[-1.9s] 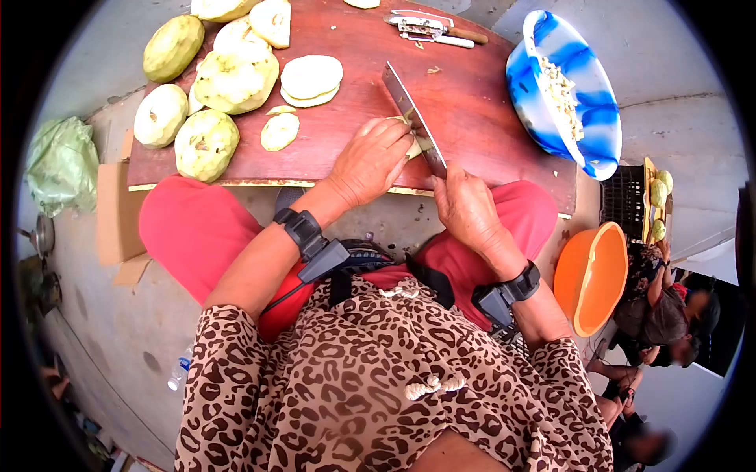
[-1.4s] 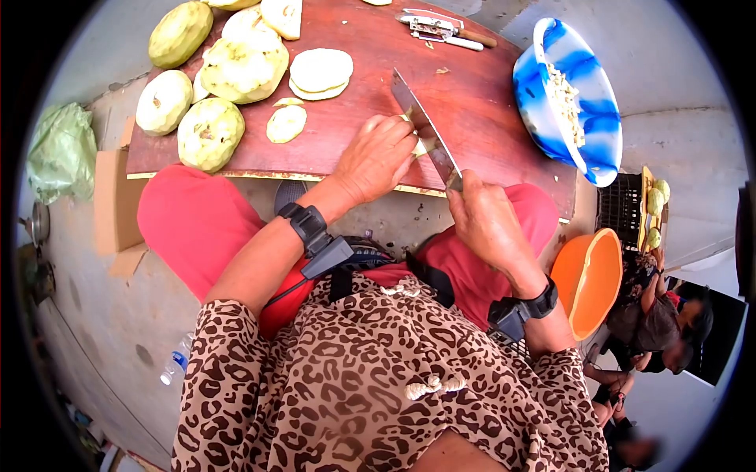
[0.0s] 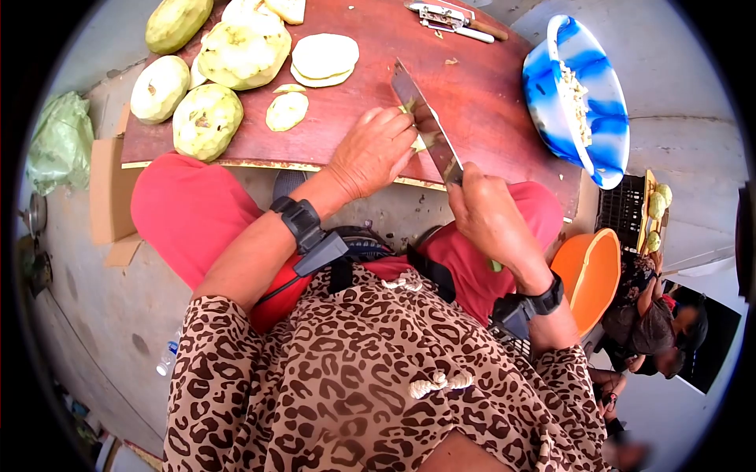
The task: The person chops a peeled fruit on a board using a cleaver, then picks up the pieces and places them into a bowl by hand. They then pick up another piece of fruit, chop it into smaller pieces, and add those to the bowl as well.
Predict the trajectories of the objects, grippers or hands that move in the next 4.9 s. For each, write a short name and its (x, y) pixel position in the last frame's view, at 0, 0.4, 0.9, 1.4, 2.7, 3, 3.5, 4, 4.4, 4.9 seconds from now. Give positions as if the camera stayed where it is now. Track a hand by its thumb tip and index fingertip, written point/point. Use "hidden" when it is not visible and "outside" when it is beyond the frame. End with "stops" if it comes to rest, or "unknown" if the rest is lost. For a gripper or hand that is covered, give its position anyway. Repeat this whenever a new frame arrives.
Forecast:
cleaver with green handle: (432, 133) (424, 119) (429, 137) (414, 121) (413, 125) (416, 137) (403, 123) (408, 134) (406, 138) (412, 124)
stack of peeled fruit slices, cut into pieces: (416, 135) (413, 133) (413, 135) (419, 128) (418, 131) (420, 128) (416, 127) (418, 127) (415, 127) (398, 138)
left hand: (406, 153)/(414, 132) (402, 153)/(414, 132) (399, 153)/(407, 134) (398, 155)/(411, 134) (393, 153)/(402, 135) (388, 151)/(395, 134) (388, 151)/(395, 136) (385, 150)/(390, 133) (382, 150)/(387, 135) (377, 148)/(386, 127)
right hand: (451, 186)/(467, 189) (435, 171)/(451, 172) (450, 194)/(464, 195) (427, 173)/(442, 174) (428, 177)/(443, 178) (435, 193)/(450, 195) (418, 179)/(433, 180) (426, 191)/(443, 192) (424, 196)/(441, 197) (422, 183)/(435, 180)

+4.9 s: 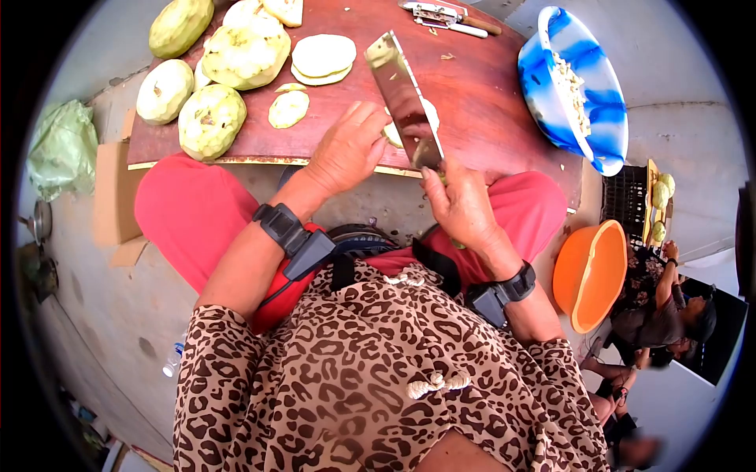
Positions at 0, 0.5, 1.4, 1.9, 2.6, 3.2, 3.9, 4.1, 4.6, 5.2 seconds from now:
cleaver with green handle: (412, 116) (479, 125) (463, 120) (440, 115) (436, 115) stops
stack of peeled fruit slices, cut into pieces: (399, 131) (419, 125) (416, 112) (408, 113) (408, 112) (404, 115) (400, 116) stops
left hand: (378, 142)/(387, 121) (404, 159)/(441, 109) (431, 137)/(410, 74) (404, 147)/(399, 81) (410, 143)/(400, 83) (402, 146)/(397, 89) (398, 148)/(382, 84) (397, 147)/(387, 85) (398, 126)/(393, 86) (388, 93)/(391, 91)
right hand: (425, 173)/(438, 170) (480, 179)/(480, 180) (467, 168)/(478, 173) (446, 168)/(459, 170) (434, 167)/(448, 170) (440, 171)/(454, 172) (445, 169)/(460, 170) stops

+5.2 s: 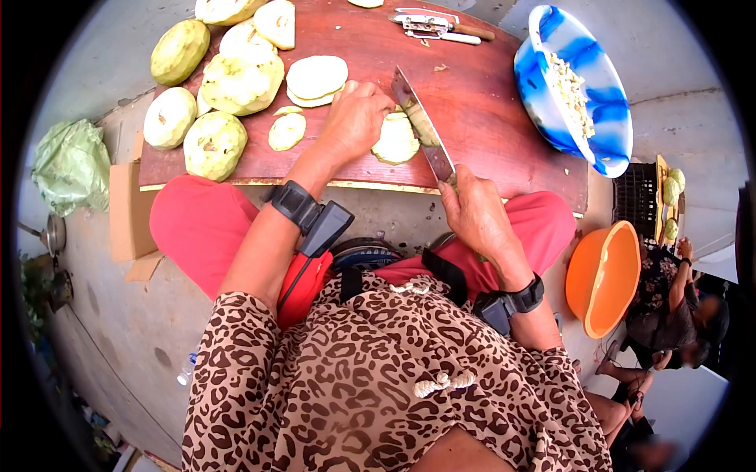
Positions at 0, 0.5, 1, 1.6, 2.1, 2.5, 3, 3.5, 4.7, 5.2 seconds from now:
cleaver with green handle: (428, 135) (430, 134) (429, 135) (428, 136) (424, 137) (421, 136) (424, 138) (428, 138) (406, 118) (420, 125)
left hand: (383, 110)/(387, 108) (384, 98)/(389, 93) (383, 101)/(392, 99) (393, 125)/(392, 104) (397, 166)/(396, 109) (397, 163)/(390, 111) (400, 165)/(388, 110) (401, 160)/(402, 120) (401, 160)/(401, 125) (401, 162)/(395, 124)
right hand: (443, 187)/(457, 187) (445, 188)/(459, 188) (443, 187)/(458, 186) (443, 189)/(457, 189) (434, 191)/(449, 193) (425, 193)/(440, 194) (435, 191)/(450, 192) (439, 189)/(454, 189) (420, 173)/(434, 171) (434, 181)/(450, 180)

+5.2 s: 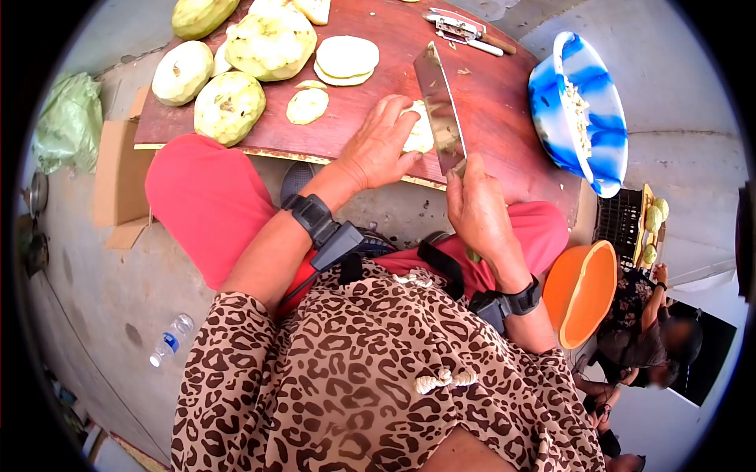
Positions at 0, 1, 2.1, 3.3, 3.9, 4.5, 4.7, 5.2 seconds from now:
cleaver with green handle: (444, 120) (429, 114) (422, 120) (426, 133) (425, 121) (421, 137) (414, 128) (410, 120)
stack of peeled fruit slices, cut into pieces: (418, 129) (415, 134) (409, 136) stops
left hand: (415, 154)/(417, 116) (414, 152)/(418, 117) (410, 150)/(412, 117) (405, 148)/(405, 118) (401, 147)/(401, 117) (396, 146)/(397, 121) stops
right hand: (450, 176)/(465, 177) (432, 170)/(446, 169) (433, 178)/(442, 176) (441, 185)/(454, 186) (431, 174)/(445, 172) (435, 189)/(449, 187) (426, 185)/(438, 182) (418, 171)/(431, 170)

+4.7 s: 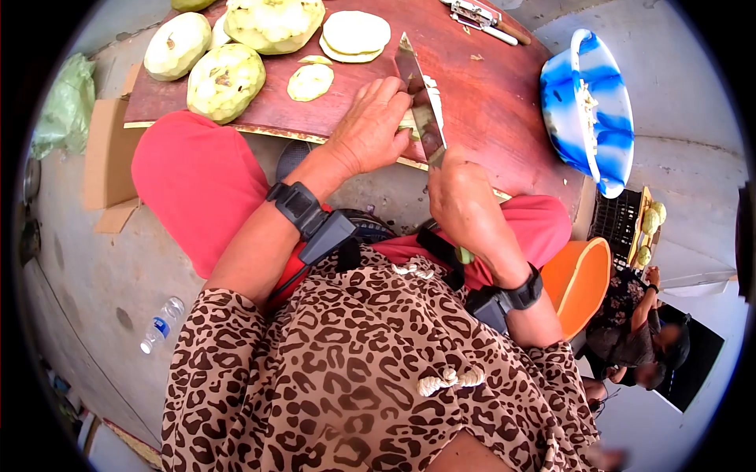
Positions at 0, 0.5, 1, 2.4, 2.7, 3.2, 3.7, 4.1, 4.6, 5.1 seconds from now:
cleaver with green handle: (425, 112) (421, 102) (420, 104) (419, 115) (421, 103) (444, 104) (454, 108) (457, 113) (462, 117) (462, 103)
stack of peeled fruit slices, cut into pieces: (413, 117) (415, 117) (414, 116) (413, 117) (408, 118) (409, 116) (415, 115) (412, 108) (411, 103) (426, 87)
left hand: (404, 130)/(409, 102) (404, 129)/(405, 107) (403, 129)/(406, 103) (395, 130)/(402, 105) (394, 130)/(404, 105) (385, 120)/(393, 96) (409, 138)/(408, 104) (403, 128)/(403, 95) (407, 76)/(404, 70) (406, 43)/(459, 74)
right hand: (434, 172)/(447, 170) (426, 157)/(440, 157) (426, 159)/(438, 157) (429, 172)/(444, 172) (423, 153)/(434, 144) (444, 159)/(457, 155) (458, 160)/(458, 146) (458, 162)/(456, 147) (465, 154)/(459, 151) (478, 146)/(465, 146)

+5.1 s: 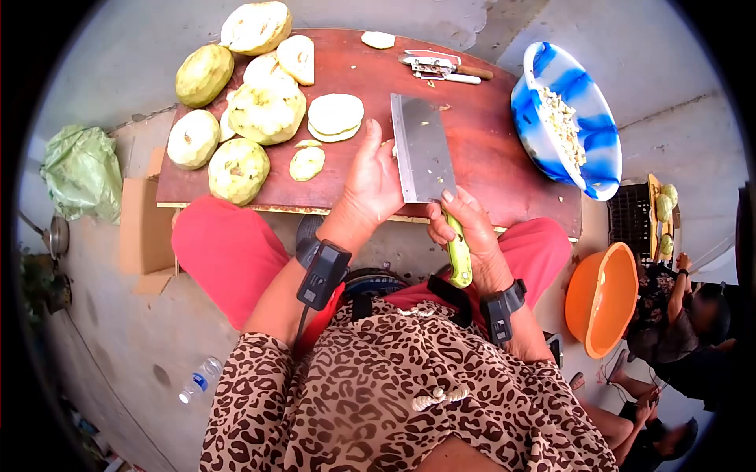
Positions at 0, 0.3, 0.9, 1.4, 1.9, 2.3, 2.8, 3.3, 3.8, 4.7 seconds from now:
cleaver with green handle: (425, 158) (432, 153) (436, 129) (448, 110) (464, 128) (460, 187) (428, 184) (409, 166) (424, 160) (605, 115)
stack of peeled fruit slices, cut into pieces: (395, 151) (402, 161) (416, 178) (418, 170) (405, 169) (407, 169) (405, 158) (399, 151) (427, 150) (611, 110)
left hand: (368, 118)/(421, 132) (391, 117)/(428, 117) (394, 115)/(419, 113) (393, 119)/(419, 121) (373, 112)/(385, 115) (405, 150)/(395, 129) (425, 175)/(401, 131) (409, 150)/(395, 125) (433, 134)/(413, 117) (615, 57)/(587, 32)
right hand: (447, 192)/(437, 194) (450, 189)/(441, 191) (448, 157)/(439, 161) (454, 130)/(441, 137) (470, 152)/(461, 159) (461, 217)/(458, 217) (424, 219)/(422, 215) (395, 202)/(398, 194) (413, 194)/(412, 189) (604, 143)/(593, 142)

